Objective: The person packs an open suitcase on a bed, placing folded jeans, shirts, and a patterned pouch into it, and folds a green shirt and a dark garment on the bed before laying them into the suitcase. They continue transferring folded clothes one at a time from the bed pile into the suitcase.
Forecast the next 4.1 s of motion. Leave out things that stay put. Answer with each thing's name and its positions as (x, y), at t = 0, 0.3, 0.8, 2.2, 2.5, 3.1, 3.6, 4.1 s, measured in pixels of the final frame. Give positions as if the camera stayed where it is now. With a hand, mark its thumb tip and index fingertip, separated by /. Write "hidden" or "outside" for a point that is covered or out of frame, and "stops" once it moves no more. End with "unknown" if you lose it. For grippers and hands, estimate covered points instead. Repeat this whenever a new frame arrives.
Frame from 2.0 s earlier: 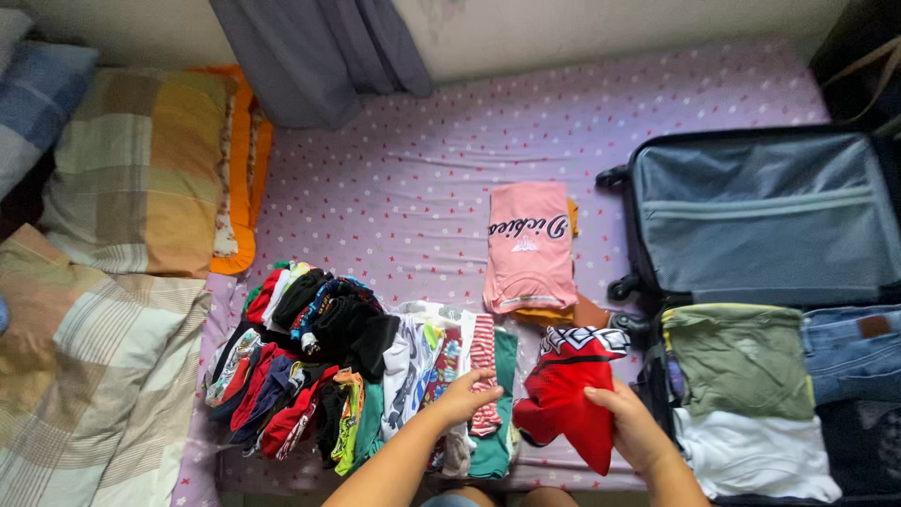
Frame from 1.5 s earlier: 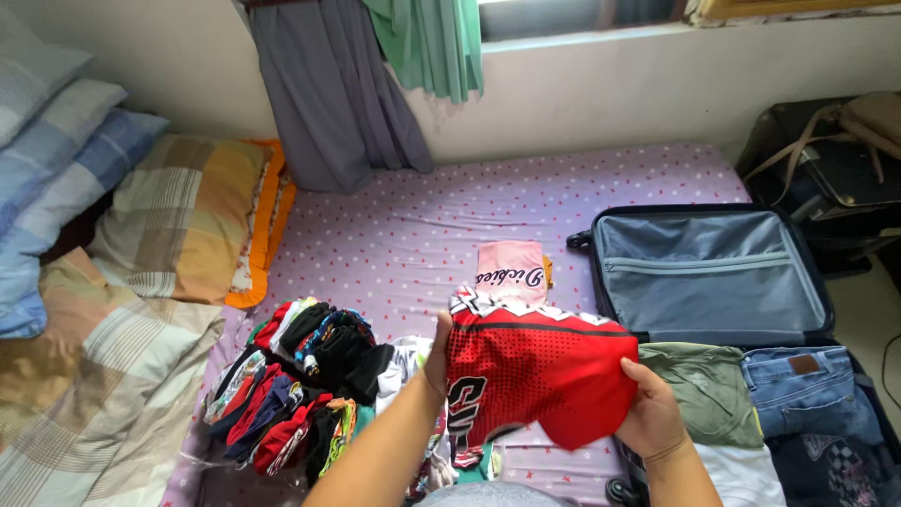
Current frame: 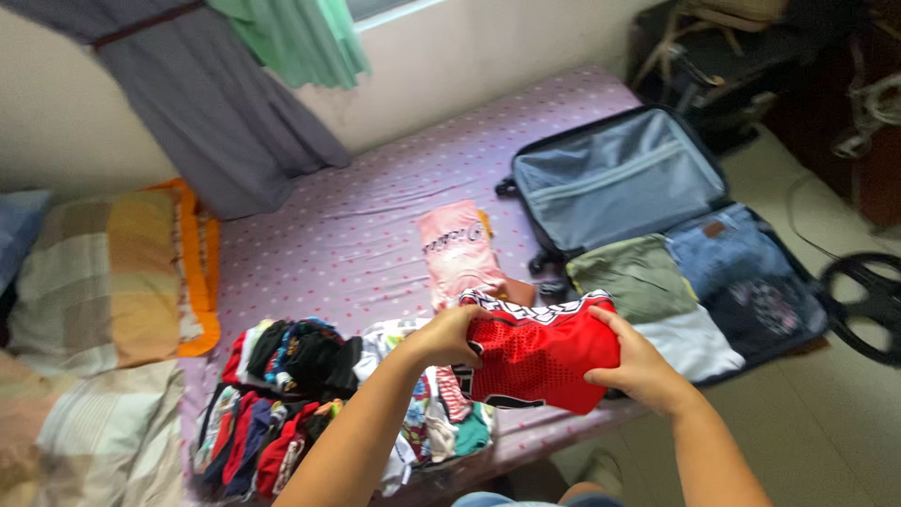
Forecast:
red patterned jersey garment: (539, 352) (629, 397) (892, 458) (865, 223) (894, 224) outside (817, 225) (816, 231)
left hand: (477, 367)/(489, 323) (565, 389)/(570, 362) (815, 425)/(789, 371) (778, 196)/(775, 184) (815, 232)/(842, 227) (895, 239)/(869, 192) (826, 223)/(770, 195) (832, 239)/(813, 199)
right hand: (587, 379)/(588, 314) (685, 440)/(675, 386) outside outside outside outside (883, 235)/(868, 227) (880, 276)/(865, 270)

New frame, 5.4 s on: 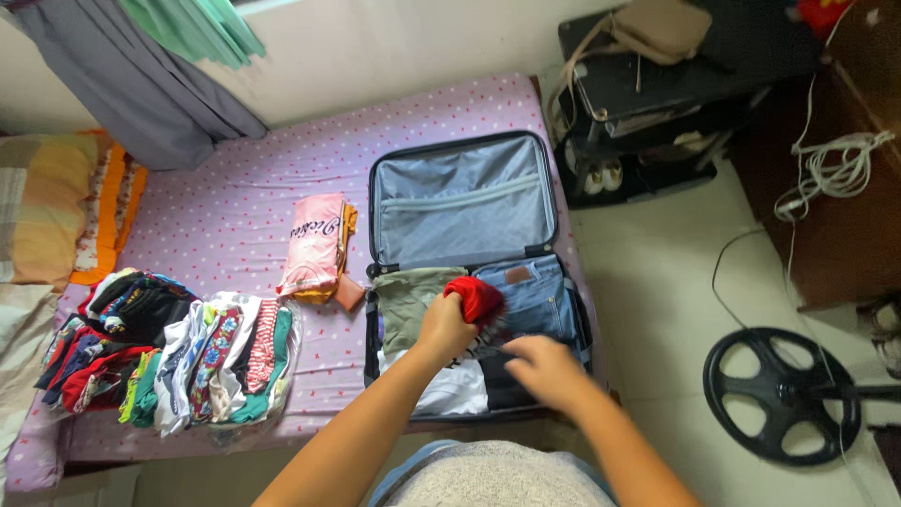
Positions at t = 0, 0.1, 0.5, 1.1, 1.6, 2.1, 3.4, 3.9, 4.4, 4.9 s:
red patterned jersey garment: (476, 301) (471, 299) (521, 362) (506, 375) (504, 362) (505, 362) (489, 361) (495, 372) stops
left hand: (473, 326)/(462, 304) (474, 328)/(470, 306) (468, 375)/(479, 344) (474, 395)/(475, 351) (475, 364)/(478, 325) (484, 405)/(483, 335) (461, 372)/(456, 324) (423, 423)/(410, 402) (305, 477)/(300, 443) (185, 474)/(190, 453)
right hand: (512, 365)/(509, 348) (549, 354)/(549, 341) (584, 367)/(608, 334) (528, 379)/(544, 345) (523, 370)/(527, 328) (513, 392)/(516, 338) (499, 398)/(504, 343) (499, 380)/(502, 355) (384, 437)/(384, 415) (278, 400)/(284, 388)

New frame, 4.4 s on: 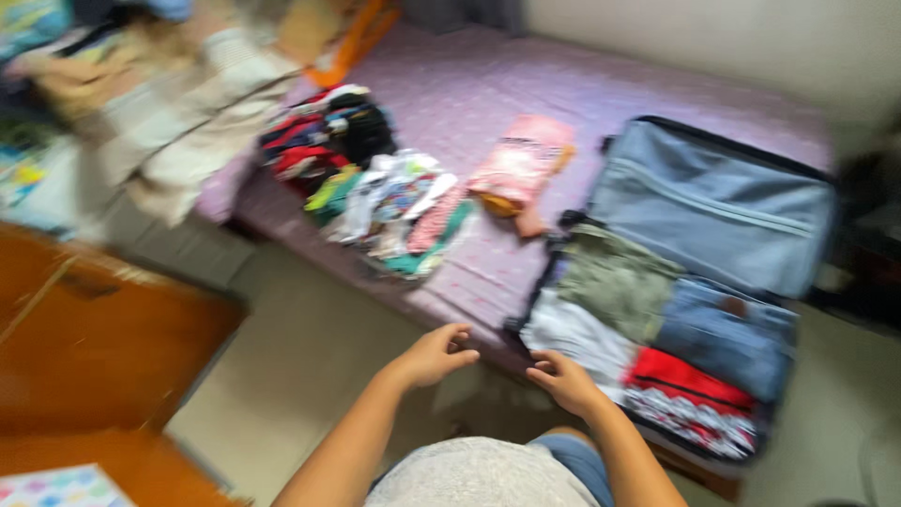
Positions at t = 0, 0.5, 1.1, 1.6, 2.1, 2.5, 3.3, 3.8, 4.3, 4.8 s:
folded white T-shirt: hidden hidden hidden hidden hidden (434, 230) (421, 238) (412, 230) (444, 182) (395, 106)
teal green garment: (439, 239) (439, 239) (439, 239) (412, 245) (402, 190) (402, 206) (382, 241) (366, 266) (420, 245) (420, 245)
red and white striped garment: (434, 221) (434, 221) (434, 221) (434, 221) (415, 188) (415, 190) (417, 203) (394, 217) (407, 229) (407, 229)
left hand: (474, 362)/(469, 331) (362, 290)/(363, 276) (347, 220)/(353, 212) (397, 207)/(405, 204) (401, 193)/(396, 192) (397, 191)/(397, 192) (405, 220)/(405, 221) (395, 241)/(400, 239) (403, 176)/(420, 186) (350, 76)/(366, 79)
right hand: (530, 373)/(532, 355) (440, 280)/(444, 272) (436, 253)/(443, 256) (424, 244)/(441, 250) (382, 218)/(401, 210) (427, 236)/(417, 243) (418, 233)/(411, 241) (414, 233)/(411, 235) (453, 187)/(465, 185) (453, 120)/(467, 121)

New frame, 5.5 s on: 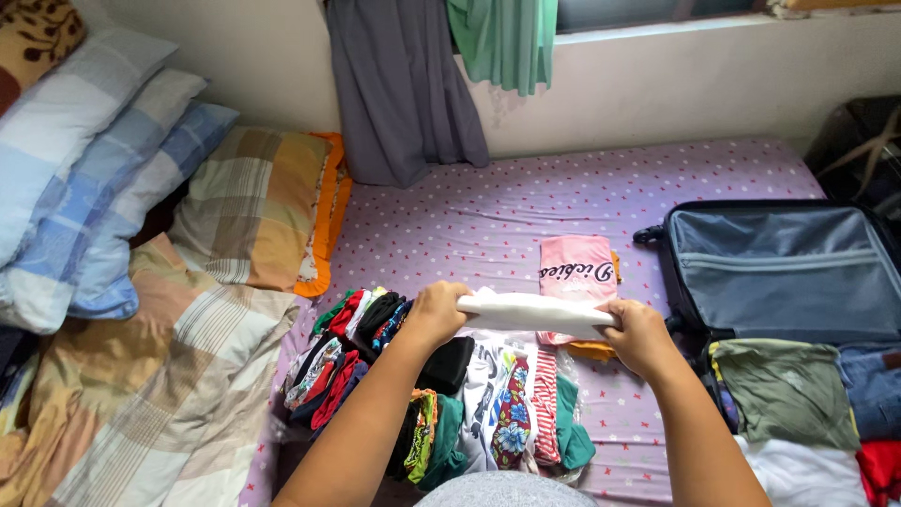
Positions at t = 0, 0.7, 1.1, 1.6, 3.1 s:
folded white T-shirt: (536, 313) (613, 436) outside outside outside
left hand: (472, 315)/(471, 297) (558, 377)/(564, 338) (669, 499)/(714, 482) outside outside/(862, 472)
right hand: (604, 328)/(596, 310) (742, 460)/(686, 435) outside outside outside

